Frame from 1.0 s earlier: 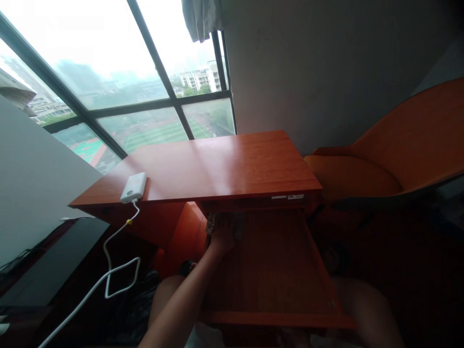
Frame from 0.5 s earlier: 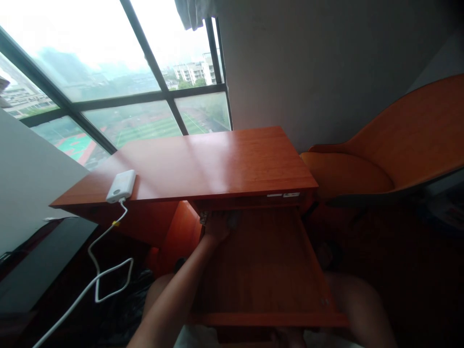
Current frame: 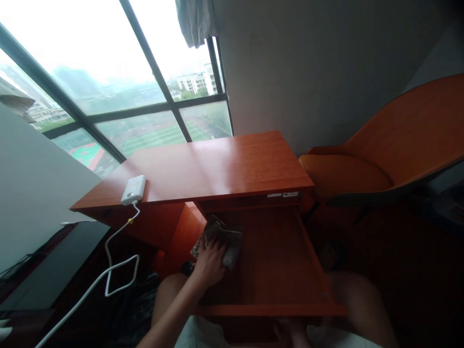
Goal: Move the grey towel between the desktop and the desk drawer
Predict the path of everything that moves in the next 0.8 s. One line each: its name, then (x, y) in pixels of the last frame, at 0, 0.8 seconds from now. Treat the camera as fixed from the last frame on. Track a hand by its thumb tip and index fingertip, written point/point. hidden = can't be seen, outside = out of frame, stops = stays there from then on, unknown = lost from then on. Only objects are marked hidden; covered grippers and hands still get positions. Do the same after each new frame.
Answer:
grey patterned towel: (219, 242) (230, 287)
left hand: (224, 266)/(228, 242) (241, 312)/(246, 288)

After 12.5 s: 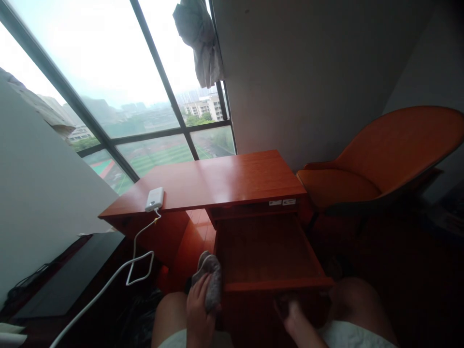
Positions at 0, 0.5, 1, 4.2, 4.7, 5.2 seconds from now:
grey patterned towel: (208, 277) (254, 279) (283, 274) (307, 278) (369, 267) (318, 279)
left hand: (217, 300)/(215, 278) (273, 303)/(272, 270) (293, 298)/(300, 277) (207, 280)/(211, 272) (207, 280)/(211, 271) unknown

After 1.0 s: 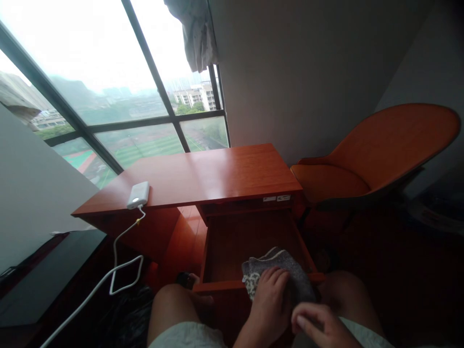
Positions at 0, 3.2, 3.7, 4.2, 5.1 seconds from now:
grey patterned towel: (277, 275) (299, 275) (360, 264) (310, 276) (306, 272)
left hand: (287, 299)/(294, 277) (197, 282)/(201, 273) (196, 281)/(201, 271) unknown
right hand: (291, 316)/(291, 326) (310, 295)/(299, 273) (358, 272)/(355, 264) (322, 299)/(308, 268) (324, 298)/(310, 267)

